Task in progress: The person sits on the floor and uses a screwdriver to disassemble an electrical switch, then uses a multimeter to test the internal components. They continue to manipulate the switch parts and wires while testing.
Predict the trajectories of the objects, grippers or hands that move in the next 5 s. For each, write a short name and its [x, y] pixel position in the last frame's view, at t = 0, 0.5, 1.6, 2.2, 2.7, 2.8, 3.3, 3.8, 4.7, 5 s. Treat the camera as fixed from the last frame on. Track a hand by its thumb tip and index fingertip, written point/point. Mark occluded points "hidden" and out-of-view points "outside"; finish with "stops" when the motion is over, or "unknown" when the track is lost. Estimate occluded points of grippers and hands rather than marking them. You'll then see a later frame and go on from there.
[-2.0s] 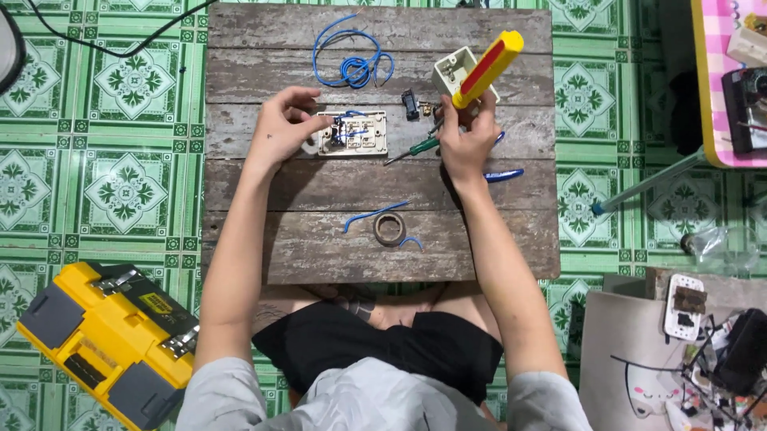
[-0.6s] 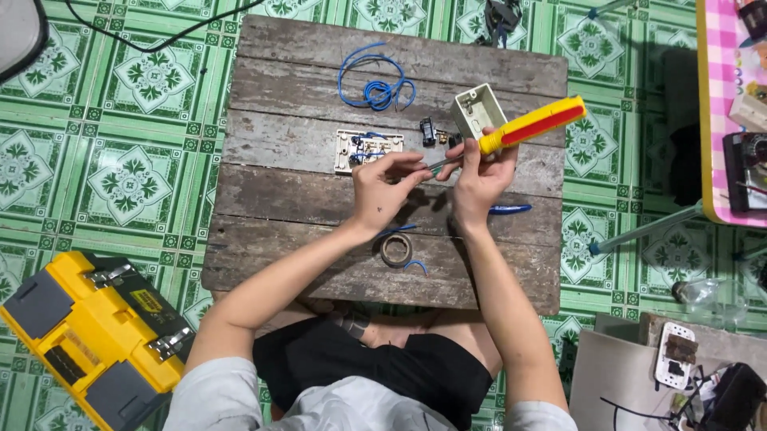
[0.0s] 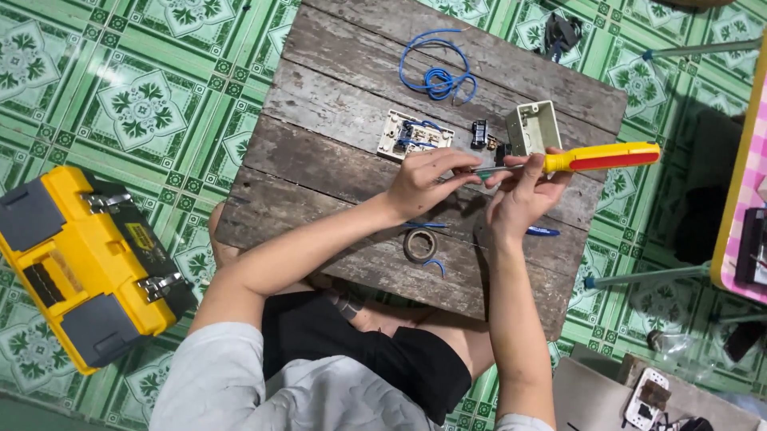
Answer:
yellow and red screwdriver: [581, 159] [577, 153] [503, 147] [484, 132] [471, 145] [469, 140] [470, 138] [503, 127] [483, 130] [472, 132]
white switch plate with blue wires: [415, 138] [415, 138] [438, 146] [436, 148] [436, 150] [440, 147] [438, 145] stops
left hand: [478, 174]/[485, 162] [431, 133]/[424, 101] [417, 158]/[430, 128] [419, 160]/[430, 131] [425, 161]/[437, 131] [427, 161]/[443, 132] [425, 160]/[440, 130] [417, 155]/[436, 129] stops
right hand: [545, 159]/[552, 153] [536, 147]/[554, 142] [465, 153]/[484, 132] [448, 149]/[448, 136] [444, 153]/[445, 158] [447, 153]/[446, 158] [444, 151]/[448, 142] [454, 149]/[456, 125] [445, 151]/[445, 137] [441, 152]/[448, 143]

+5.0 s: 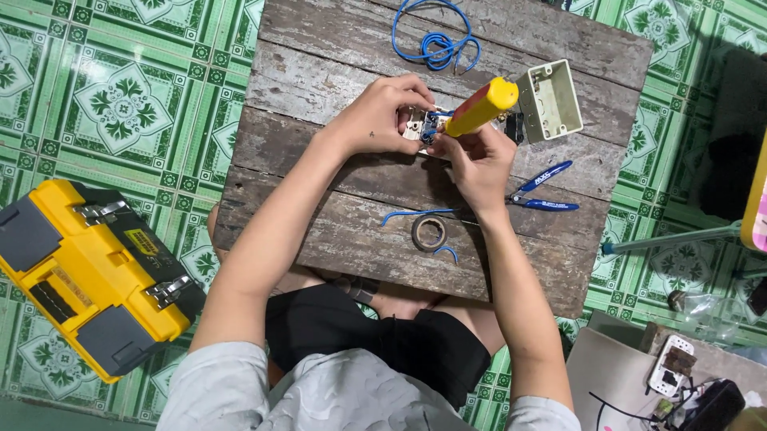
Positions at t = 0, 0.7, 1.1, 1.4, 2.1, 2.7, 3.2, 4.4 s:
yellow and red screwdriver: [473, 114] [489, 110] [470, 115] [474, 112] [497, 93] [452, 120] [471, 99] [471, 126]
right hand: [439, 139]/[447, 128] [438, 134]/[441, 129] [432, 138]/[433, 134] [435, 133]/[441, 127] [441, 129]/[438, 115] [423, 139]/[431, 136] [433, 131]/[433, 131] [428, 135]/[432, 127]

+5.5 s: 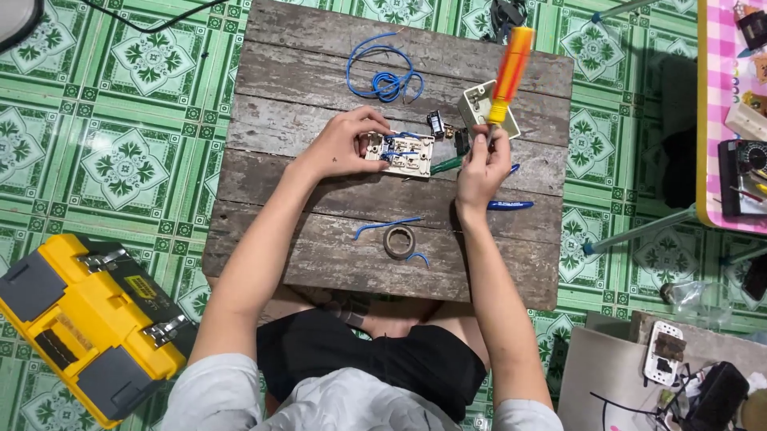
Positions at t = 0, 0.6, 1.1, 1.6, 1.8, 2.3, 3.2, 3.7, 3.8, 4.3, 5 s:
yellow and red screwdriver: [507, 84] [474, 128] [510, 152] [536, 123] [506, 125] stops
left hand: [384, 165]/[389, 135] [383, 169]/[387, 140] [375, 162]/[381, 130] [364, 122]/[372, 118] [367, 109]/[374, 109] [435, 128]/[436, 128] [427, 139]/[431, 133] [431, 138]/[431, 129] [431, 134]/[434, 128] [422, 157]/[418, 151] [396, 155]/[395, 122]
right hand: [484, 137]/[474, 129] [471, 152]/[456, 155] [489, 140]/[501, 139] [532, 147]/[542, 138] [508, 150]/[520, 136] [508, 150]/[512, 137] [506, 137]/[509, 142] [506, 137]/[508, 142] [550, 134]/[558, 129] [436, 168]/[445, 155] [443, 146]/[442, 144]

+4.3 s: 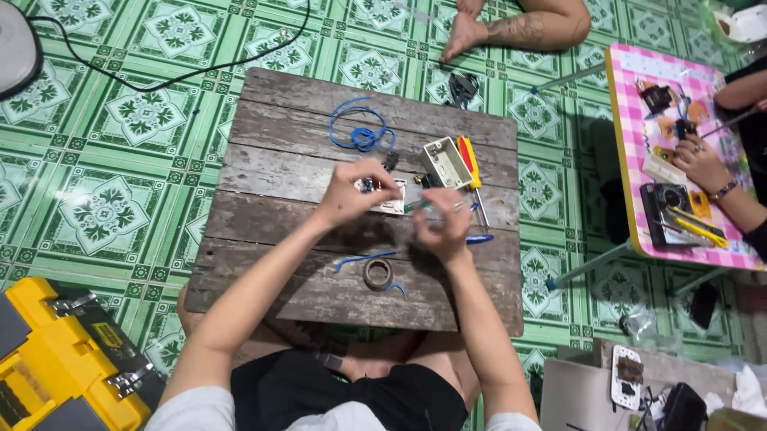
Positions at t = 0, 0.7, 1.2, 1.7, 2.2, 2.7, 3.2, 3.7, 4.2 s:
yellow and red screwdriver: [471, 169] [471, 169] [471, 169] [472, 161] [508, 143] [484, 166] [458, 179] stops
left hand: [402, 195]/[397, 190] [378, 195]/[376, 165] [373, 205]/[379, 171] [370, 201]/[380, 167] [368, 203]/[381, 170] [366, 205]/[374, 168] [370, 208]/[380, 174] [373, 211]/[381, 179] [372, 211]/[381, 183]
right hand: [415, 205]/[422, 193] [420, 186]/[419, 183] [416, 193]/[415, 191] [477, 191]/[491, 161] [496, 174]/[506, 164] [450, 180]/[452, 167] [415, 184]/[419, 176] stops

